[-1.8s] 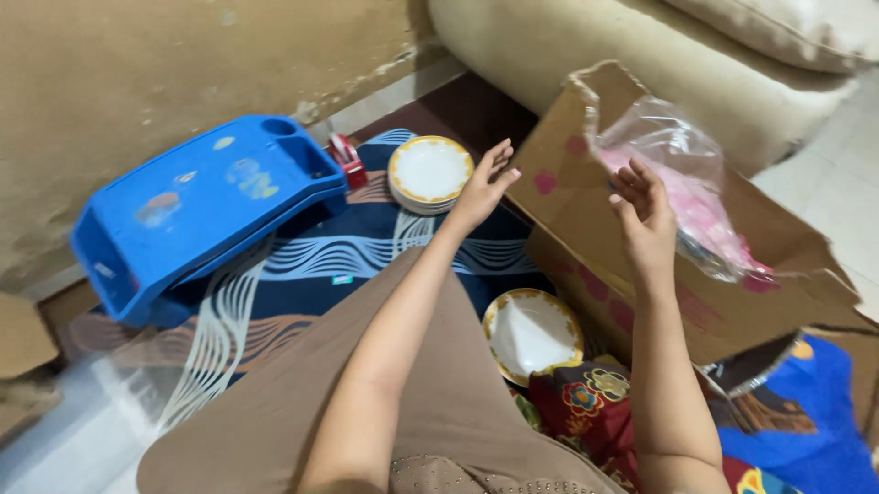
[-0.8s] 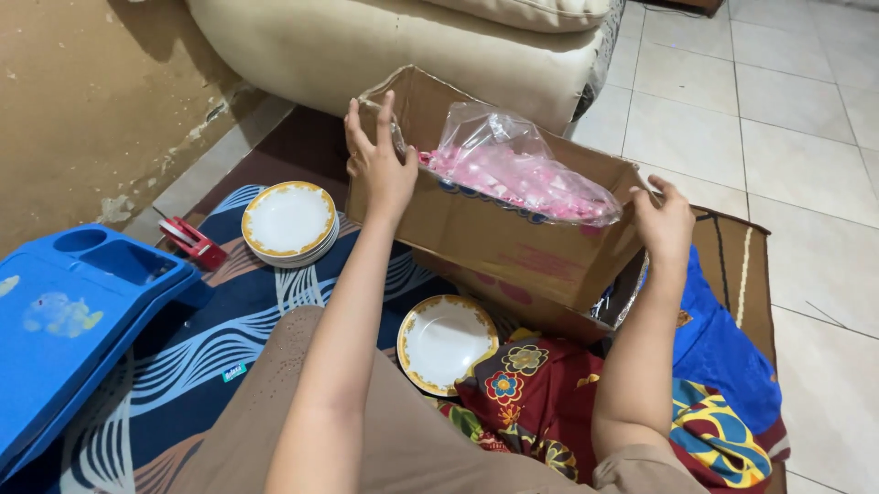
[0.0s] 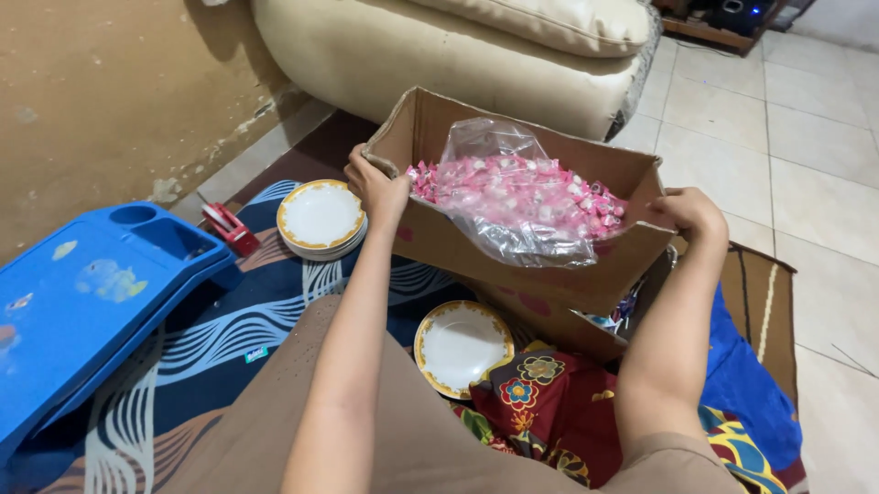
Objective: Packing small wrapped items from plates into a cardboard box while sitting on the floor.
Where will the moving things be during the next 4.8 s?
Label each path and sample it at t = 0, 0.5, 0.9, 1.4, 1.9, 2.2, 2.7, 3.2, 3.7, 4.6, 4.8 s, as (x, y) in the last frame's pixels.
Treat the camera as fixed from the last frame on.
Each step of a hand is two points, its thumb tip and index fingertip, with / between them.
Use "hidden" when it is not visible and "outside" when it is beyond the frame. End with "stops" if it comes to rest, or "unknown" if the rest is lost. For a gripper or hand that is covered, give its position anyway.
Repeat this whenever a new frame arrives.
cardboard box of pink candies: (515, 206) (440, 206) (367, 226) (284, 248) (212, 286) (142, 332) (57, 415) (84, 440) (100, 442) (94, 459) (94, 459)
crumpled clear plastic bag: (508, 192) (508, 192) (508, 192) (508, 192) (508, 192) (508, 192) (508, 192) (508, 192) (508, 192) (93, 476) (85, 482)
left hand: (404, 177)/(364, 145) (313, 219)/(259, 193) (249, 264)/(194, 255) (177, 332)/(98, 328) (111, 405)/(8, 425) (33, 480)/outside outside outside outside outside outside
right hand: (655, 207)/(655, 212) (583, 178)/(579, 168) (499, 176)/(492, 155) (429, 194)/(418, 169) (360, 207)/(346, 187) (296, 229)/(277, 207) (210, 270)/(195, 257) (222, 313)/(216, 297) (230, 315)/(221, 302) (187, 433)/(135, 416) (171, 425)/(146, 441)

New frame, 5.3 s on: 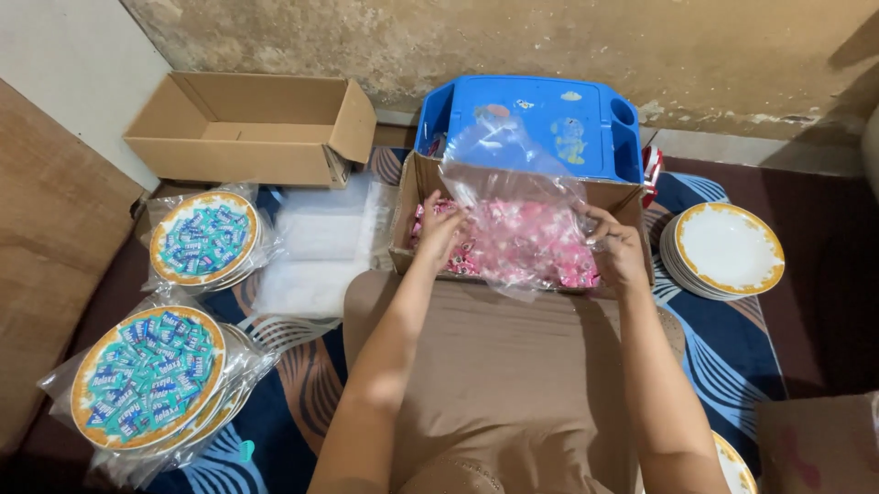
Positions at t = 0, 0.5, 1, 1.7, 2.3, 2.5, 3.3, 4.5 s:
crumpled clear plastic bag: (514, 206) (502, 183) (512, 192) (506, 186) (459, 169) (419, 164) (221, 212) (69, 357)
left hand: (467, 210)/(435, 191) (411, 195)/(396, 178) (419, 190)/(412, 183) (420, 188)/(417, 189) (368, 186)/(354, 179) (347, 189)/(327, 184) (160, 281)/(118, 285) (42, 391)/(24, 428)
right hand: (595, 245)/(582, 239) (633, 197)/(624, 185) (604, 208)/(626, 186) (592, 214)/(592, 208) (542, 210)/(549, 184) (507, 197)/(508, 171) (334, 218)/(322, 168) (156, 292)/(144, 266)

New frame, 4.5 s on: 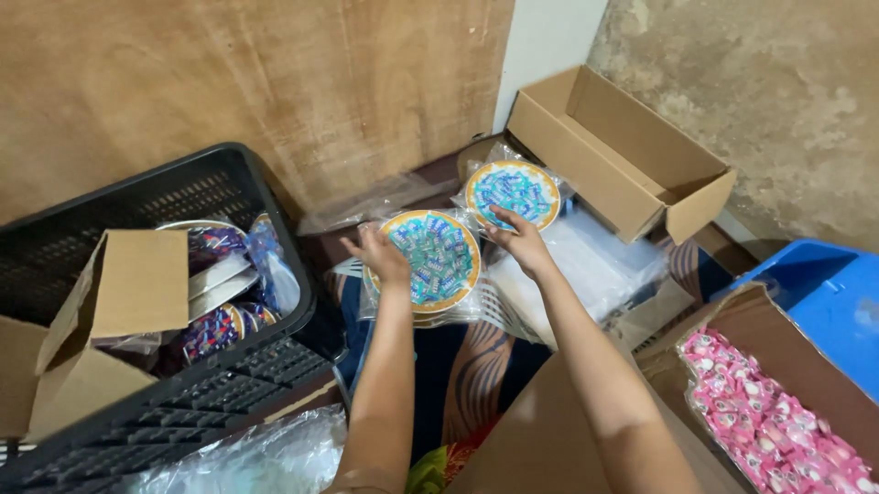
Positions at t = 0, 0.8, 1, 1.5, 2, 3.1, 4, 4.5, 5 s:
left hand: (371, 227)/(344, 237) (498, 228)/(486, 219) (586, 241)/(579, 226) (862, 383)/(869, 364) outside outside outside/(876, 325) (851, 345)/(840, 312) (693, 247)/(707, 242)
right hand: (486, 230)/(492, 206) (602, 256)/(610, 231) (706, 294)/(723, 265) outside outside outside outside outside (778, 286)/(781, 282)

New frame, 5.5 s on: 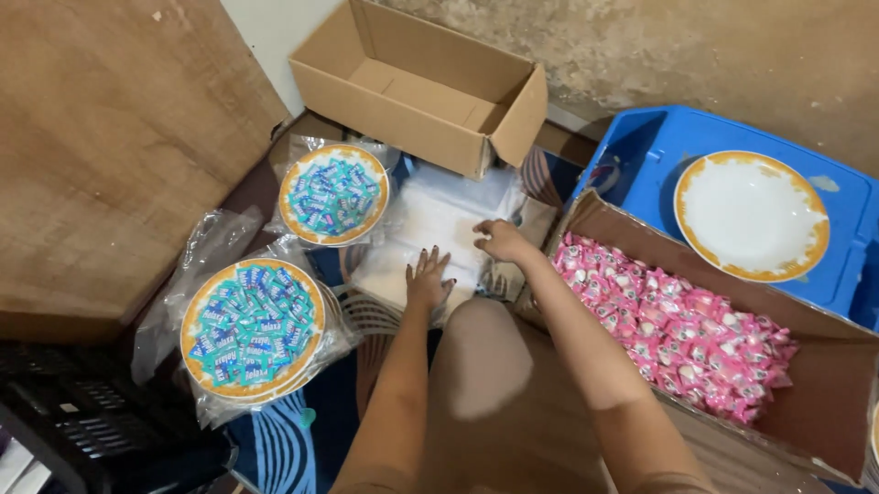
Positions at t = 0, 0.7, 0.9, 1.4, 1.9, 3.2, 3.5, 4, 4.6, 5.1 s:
flat clear plastic bag: (439, 240) (436, 241) (436, 243) (462, 229) (649, 204) (698, 286) (692, 284) (696, 296) (699, 267) (703, 232)
left hand: (453, 282)/(449, 257) (442, 276)/(440, 258) (435, 259)/(435, 259) (486, 255)/(501, 236) (579, 297)/(599, 283) (625, 314)/(629, 291) (624, 304)/(615, 262) (637, 318)/(629, 278) (631, 295)/(632, 280) (644, 243)/(641, 227)
right hand: (475, 243)/(477, 231) (477, 234)/(479, 224) (479, 235)/(481, 225) (508, 188)/(542, 159) (799, 263)/(812, 257) (807, 330)/(875, 299) (837, 358)/(801, 334) (748, 362)/(755, 356) (745, 332)/(758, 322) (807, 286)/(812, 259)

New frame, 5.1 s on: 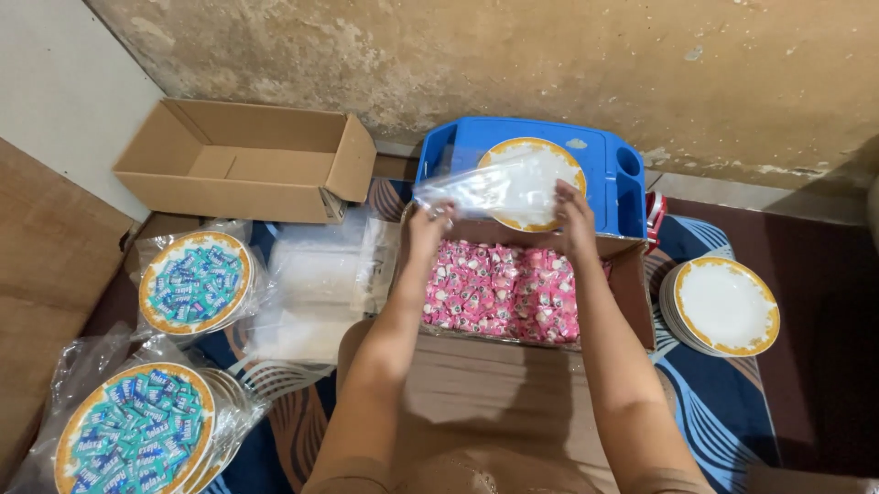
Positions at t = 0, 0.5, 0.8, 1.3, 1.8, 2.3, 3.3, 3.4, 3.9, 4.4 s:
white plate with yellow rim: (532, 184) (539, 187) (560, 225) (545, 256) (532, 266) (521, 264) (539, 200) (541, 199) (541, 192) (538, 180)
flat clear plastic bag: (492, 189) (464, 163) (465, 168) (473, 171) (472, 172) (473, 171) (492, 155) (494, 153) (513, 152) (513, 152)
left hand: (452, 213)/(446, 202) (462, 199)/(459, 199) (470, 197)/(467, 195) (474, 201)/(465, 207) (474, 253)/(484, 223) (475, 239)/(482, 220) (480, 205)/(476, 190) (487, 204)/(482, 187) (467, 229)/(472, 214) (473, 252)/(477, 243)
right hand: (560, 202)/(557, 182) (568, 205)/(585, 203) (604, 244)/(616, 234) (589, 259)/(590, 233) (578, 261)/(578, 235) (572, 262)/(561, 259) (582, 214)/(599, 193) (582, 213)/(600, 199) (579, 206)/(603, 192) (562, 217)/(584, 205)

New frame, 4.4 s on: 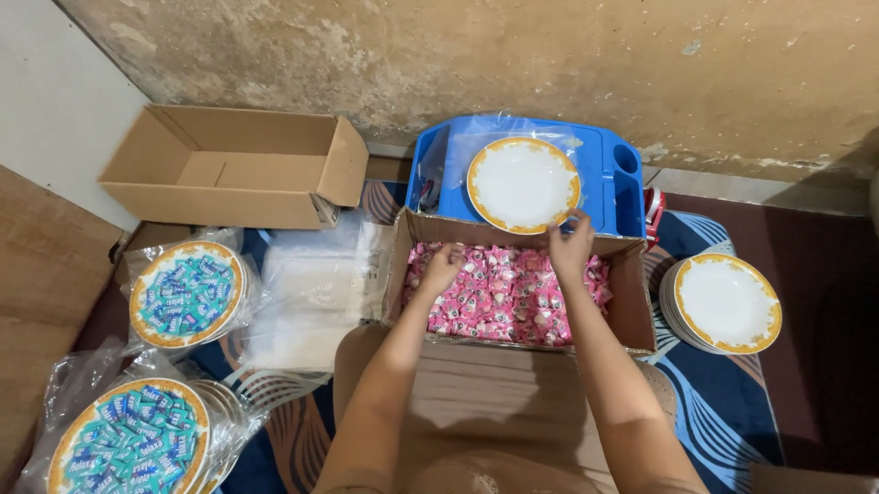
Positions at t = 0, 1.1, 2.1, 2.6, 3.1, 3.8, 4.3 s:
pink wrapped candies: hidden hidden hidden (482, 302) (526, 208) (512, 200) (512, 200)
left hand: (460, 261)/(464, 252) (479, 308)/(477, 278) (472, 294)/(472, 289) (488, 305)/(487, 290) (524, 214)/(519, 191) (489, 227)/(489, 213) (495, 321)/(486, 294)
right hand: (548, 223)/(570, 210) (538, 322)/(542, 299) (531, 328)/(543, 306) (542, 322)/(543, 312) (542, 323)/(542, 316) (548, 317)/(549, 309) (536, 313)/(541, 306)

